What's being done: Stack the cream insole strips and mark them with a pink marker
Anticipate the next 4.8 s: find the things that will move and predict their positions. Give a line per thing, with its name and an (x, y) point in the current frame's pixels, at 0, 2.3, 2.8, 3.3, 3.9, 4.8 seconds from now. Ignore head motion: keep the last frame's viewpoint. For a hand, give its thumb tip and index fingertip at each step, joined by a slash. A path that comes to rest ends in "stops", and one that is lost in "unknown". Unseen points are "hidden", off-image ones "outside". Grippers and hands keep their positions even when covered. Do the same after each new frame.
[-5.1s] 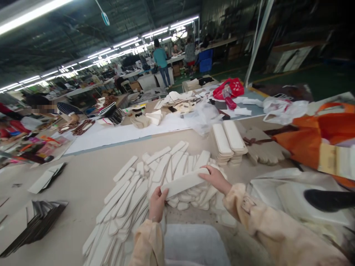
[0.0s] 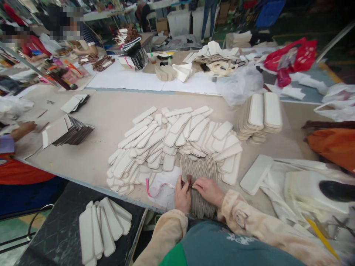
left hand: (188, 189)/(189, 180) (193, 178)/(185, 173) (182, 176)/(182, 177) (172, 176)/(175, 179) (178, 162)/(174, 159) (176, 165)/(170, 160)
right hand: (194, 185)/(195, 188) (217, 188)/(216, 182) (216, 185)/(215, 178) (218, 186)/(218, 177) (218, 175)/(219, 172) (216, 175)/(213, 169)

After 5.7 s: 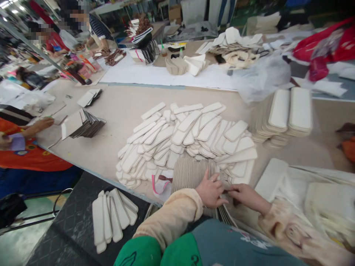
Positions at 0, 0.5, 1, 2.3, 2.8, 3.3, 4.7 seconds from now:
bundle of cream insole strips: (194, 180) (195, 180) (194, 180) (205, 189) (201, 189) (203, 190) (207, 191)
brown fabric tie: (231, 194) (271, 164) hidden (283, 156) stops
left hand: (230, 205)/(228, 188) (227, 202)/(223, 196) (229, 200)/(224, 195) (197, 189)/(185, 183) (186, 183)/(179, 180) unknown
right hand: (231, 192)/(229, 196) (308, 153)/(305, 161) unknown

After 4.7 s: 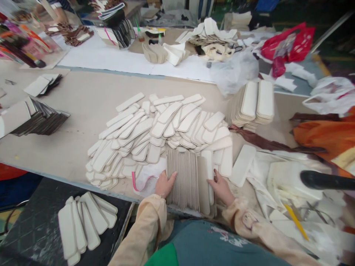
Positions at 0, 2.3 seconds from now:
right hand: (207, 179)/(212, 168) (196, 180)/(198, 172)

